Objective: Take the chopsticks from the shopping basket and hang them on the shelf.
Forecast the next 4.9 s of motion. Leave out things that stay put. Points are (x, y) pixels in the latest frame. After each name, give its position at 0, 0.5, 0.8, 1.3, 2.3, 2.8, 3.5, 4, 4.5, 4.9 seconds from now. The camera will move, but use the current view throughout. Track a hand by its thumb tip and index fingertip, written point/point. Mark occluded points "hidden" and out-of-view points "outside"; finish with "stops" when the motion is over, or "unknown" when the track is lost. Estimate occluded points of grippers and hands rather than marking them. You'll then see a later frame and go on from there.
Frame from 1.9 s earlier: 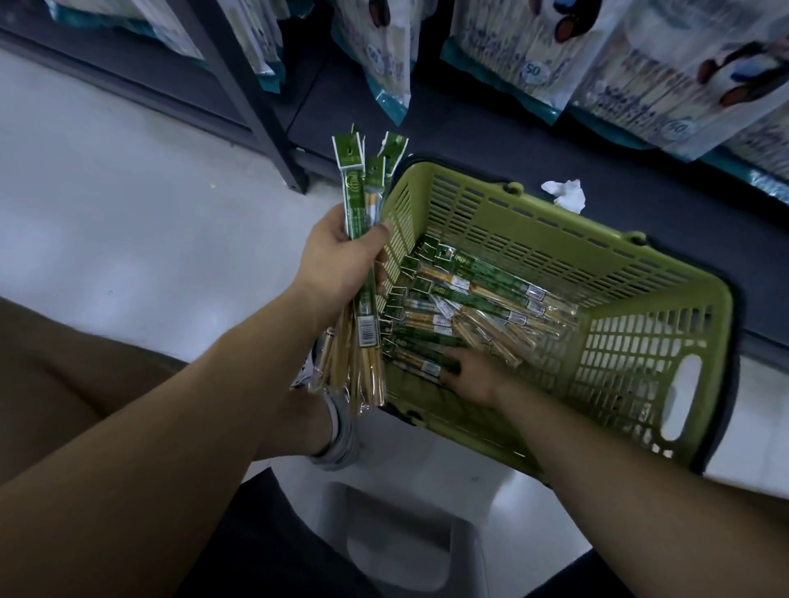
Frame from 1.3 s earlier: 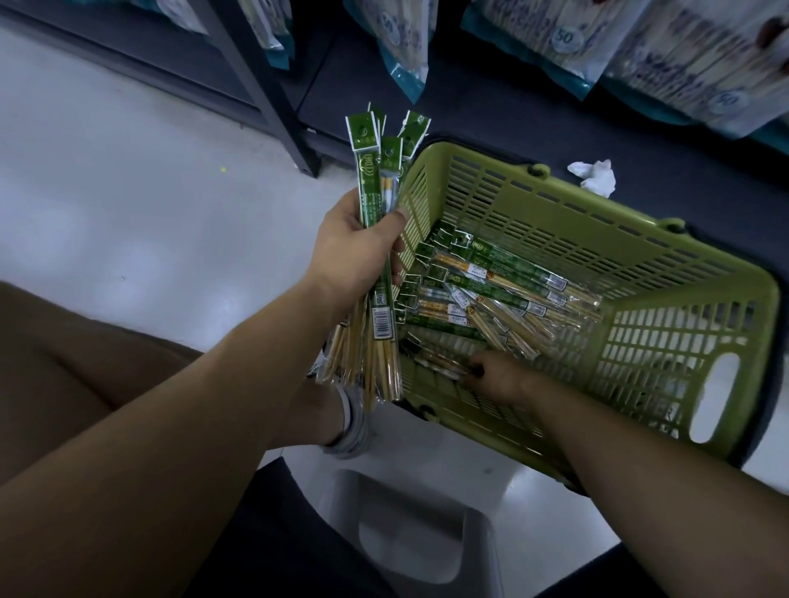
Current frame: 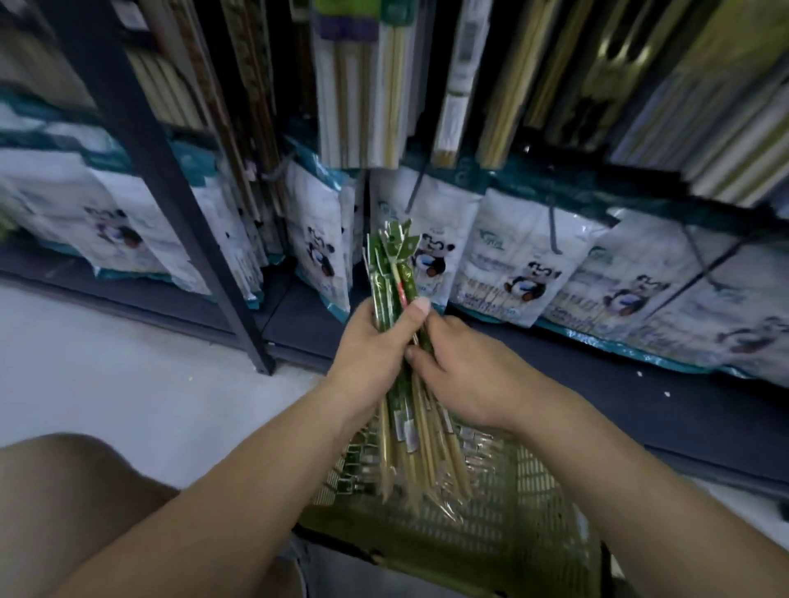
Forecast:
bunch of green chopstick packs: (407, 367) (447, 204) (474, 73) (440, 42) (439, 49) (439, 52) (442, 68) (432, 54) (433, 55) (445, 47)
green chopstick pack: hidden hidden (526, 50) outside outside outside outside hidden hidden hidden
green chopstick pack: hidden hidden hidden hidden hidden hidden (477, 58) outside outside outside
left hand: (425, 299)/(413, 298) (509, 127)/(479, 106) (561, 14)/outside outside unknown
right hand: (403, 344)/(409, 306) (516, 121)/(516, 71) outside outside outside outside outside outside outside outside

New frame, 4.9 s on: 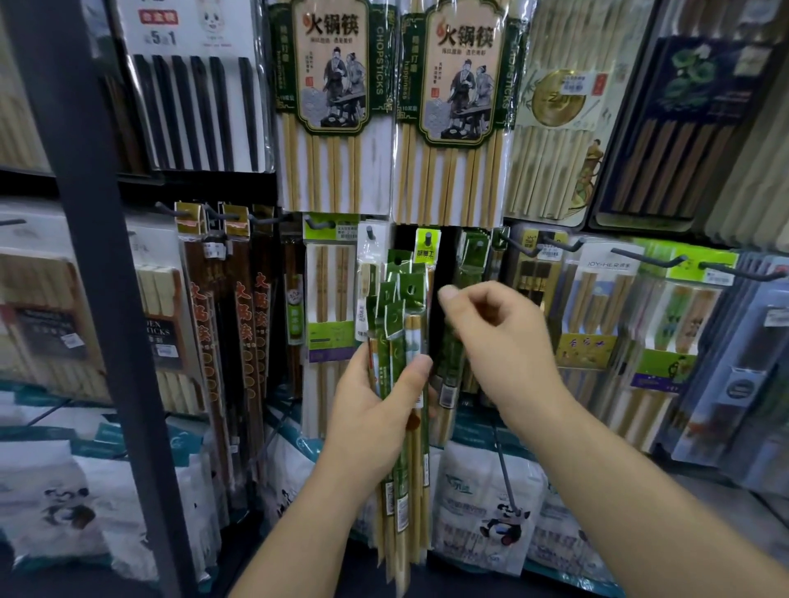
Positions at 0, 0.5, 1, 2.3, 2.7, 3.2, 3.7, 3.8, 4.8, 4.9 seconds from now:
bunch of green chopstick packs: (399, 417) (391, 414) (379, 413) (386, 420) (391, 425) (391, 418) (385, 416) (385, 415) (388, 424) (388, 423)
chopstick pack with white label: (415, 413) (455, 377) (455, 370) hidden hidden hidden hidden hidden hidden hidden
green chopstick pack: hidden hidden hidden hidden (398, 453) (401, 461) (453, 378) (451, 371) (464, 346) (464, 345)
left hand: (426, 353)/(421, 341) (405, 353)/(407, 352) (385, 348)/(382, 344) (416, 365)/(406, 365) (429, 363)/(412, 370) (412, 351)/(423, 350) (398, 352)/(403, 370) (400, 353)/(404, 370) (411, 353)/(414, 373) (410, 354)/(415, 372)
right hand: (443, 288)/(445, 312) (473, 263)/(466, 284) (479, 253)/(472, 285) (488, 244)/(483, 278) (488, 253)/(485, 288) (423, 317)/(422, 333) (490, 248)/(469, 271) (491, 242)/(473, 267) (496, 235)/(509, 283) (497, 233)/(512, 280)

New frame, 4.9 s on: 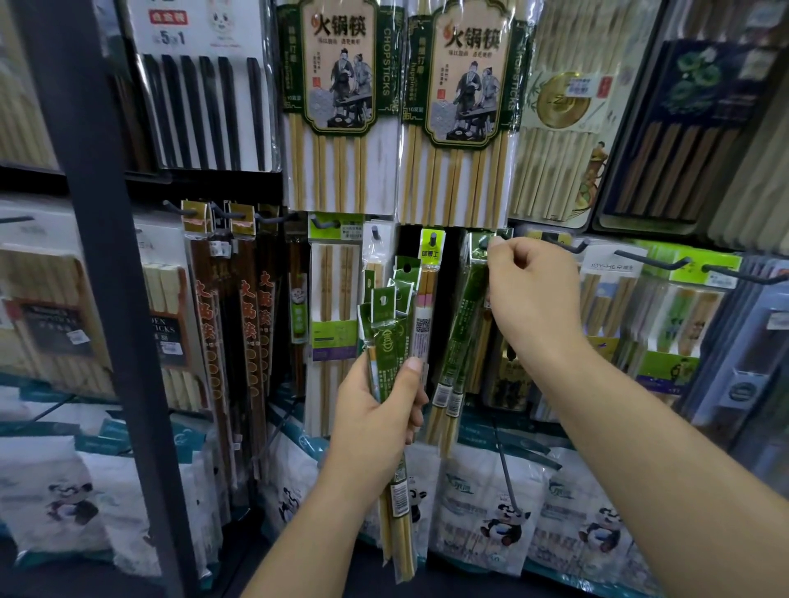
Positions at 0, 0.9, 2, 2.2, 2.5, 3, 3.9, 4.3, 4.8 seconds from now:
bunch of green chopstick packs: (392, 422) (395, 419) (399, 432) (398, 433) (399, 432) (430, 440) (462, 432) (462, 430) (448, 430)
green chopstick pack: hidden (414, 395) (473, 367) (476, 367) (471, 354) (480, 327) stops
green chopstick pack: hidden hidden hidden hidden hidden (451, 409) (522, 358) (517, 347) hidden
green chopstick pack: hidden hidden hidden hidden hidden hidden (465, 435) (473, 431) (517, 374)
left hand: (415, 354)/(419, 371) (418, 354)/(423, 352) (418, 363)/(420, 371) (418, 365)/(420, 372) (423, 364)/(423, 367) (468, 366)/(471, 359) (470, 354)/(476, 368) (483, 360)/(491, 358) (448, 354)/(465, 364)
right hand: (502, 234)/(517, 281) (443, 287)/(432, 309) (493, 244)/(503, 291) (493, 249)/(504, 294) (492, 256)/(496, 299) (465, 308)/(460, 331) (543, 274)/(541, 309) (497, 306)/(493, 325) (554, 250)/(548, 290)

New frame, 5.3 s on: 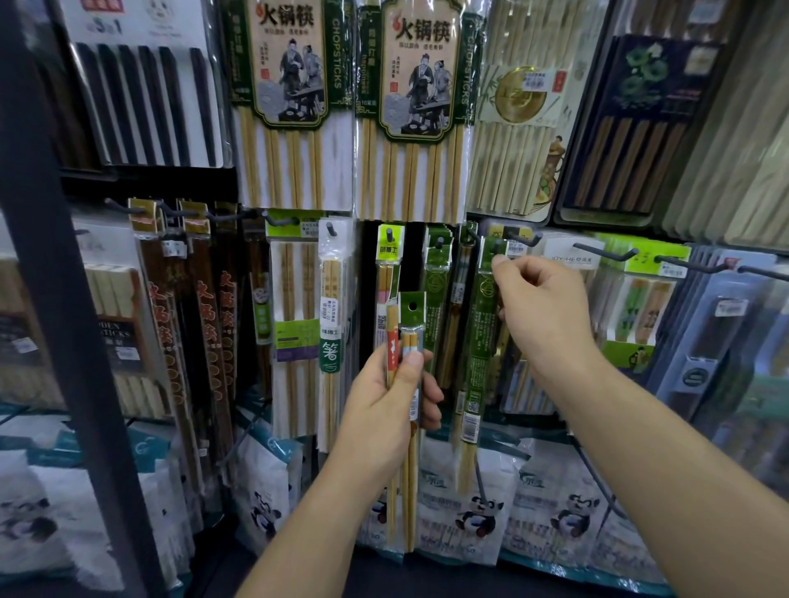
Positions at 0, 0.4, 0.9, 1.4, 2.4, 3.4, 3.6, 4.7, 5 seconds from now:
green chopstick pack: (478, 364) (474, 337) hidden hidden hidden hidden hidden hidden hidden
chopstick pack with blue and white label: (412, 419) (426, 423) (469, 375) (465, 357) (475, 351) hidden hidden hidden hidden
chopstick pack with red label: (393, 413) (405, 411) (397, 411) (397, 413) (444, 399) (486, 359) (479, 346) hidden hidden
left hand: (415, 351)/(431, 356) (433, 359)/(454, 363) (418, 359)/(444, 362) (419, 362)/(443, 369) (451, 357)/(462, 357) (484, 398)/(478, 382) (480, 407)/(461, 368) outside outside
right hand: (503, 254)/(508, 297) (452, 309)/(449, 324) (501, 253)/(489, 284) (512, 240)/(507, 273) (473, 276)/(464, 305) (500, 257)/(493, 282) (499, 279)/(498, 303) outside outside

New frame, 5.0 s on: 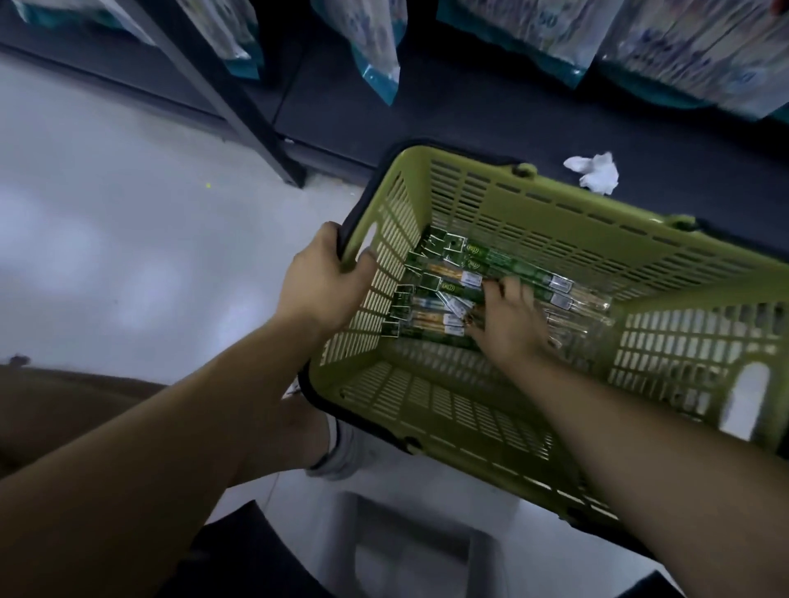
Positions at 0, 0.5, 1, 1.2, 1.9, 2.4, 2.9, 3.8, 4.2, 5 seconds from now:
bunch of mixed chopstick packs: (499, 293) (491, 298) (445, 276) (407, 285) (375, 258) (381, 268) (390, 279) (360, 257) (362, 257) (377, 256)
small handful of chopstick packs: hidden hidden hidden hidden (518, 280) (514, 291) (505, 291) hidden hidden hidden
small handful of chopstick packs: hidden hidden hidden hidden hidden hidden hidden (496, 304) (484, 309) (488, 281)
left hand: (369, 243)/(350, 254) (368, 246)/(351, 253) (425, 232)/(401, 221) (417, 234)/(429, 243) (398, 217)/(392, 232) (405, 242)/(402, 247) (424, 258)/(410, 255) (385, 222)/(373, 225) (384, 224)/(372, 229) (402, 218)/(393, 226)
right hand: (467, 329)/(489, 285) (495, 316)/(496, 302) (428, 278)/(437, 283) (393, 283)/(403, 288) (467, 286)/(481, 262) (488, 314)/(508, 275) (496, 295)/(506, 285) (466, 294)/(476, 268) (453, 346)/(476, 286) (462, 277)/(480, 269)

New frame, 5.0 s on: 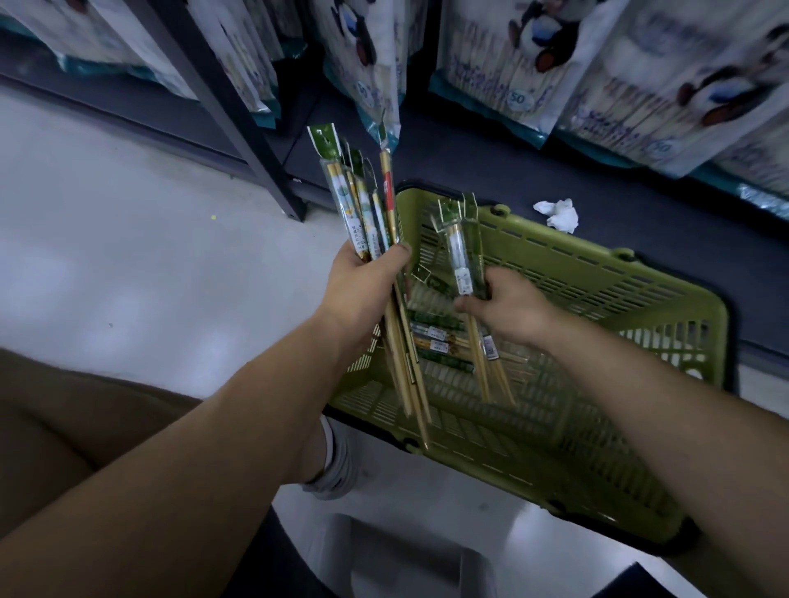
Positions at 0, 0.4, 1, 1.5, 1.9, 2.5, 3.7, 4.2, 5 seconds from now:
bunch of mixed chopstick packs: (383, 277) (458, 216) hidden hidden hidden hidden hidden hidden hidden
small handful of chopstick packs: (475, 302) (504, 217) hidden hidden hidden hidden hidden hidden hidden
left hand: (405, 246)/(396, 253) (510, 187)/(500, 160) unknown
right hand: (451, 299)/(467, 292) (473, 206)/(484, 215) unknown

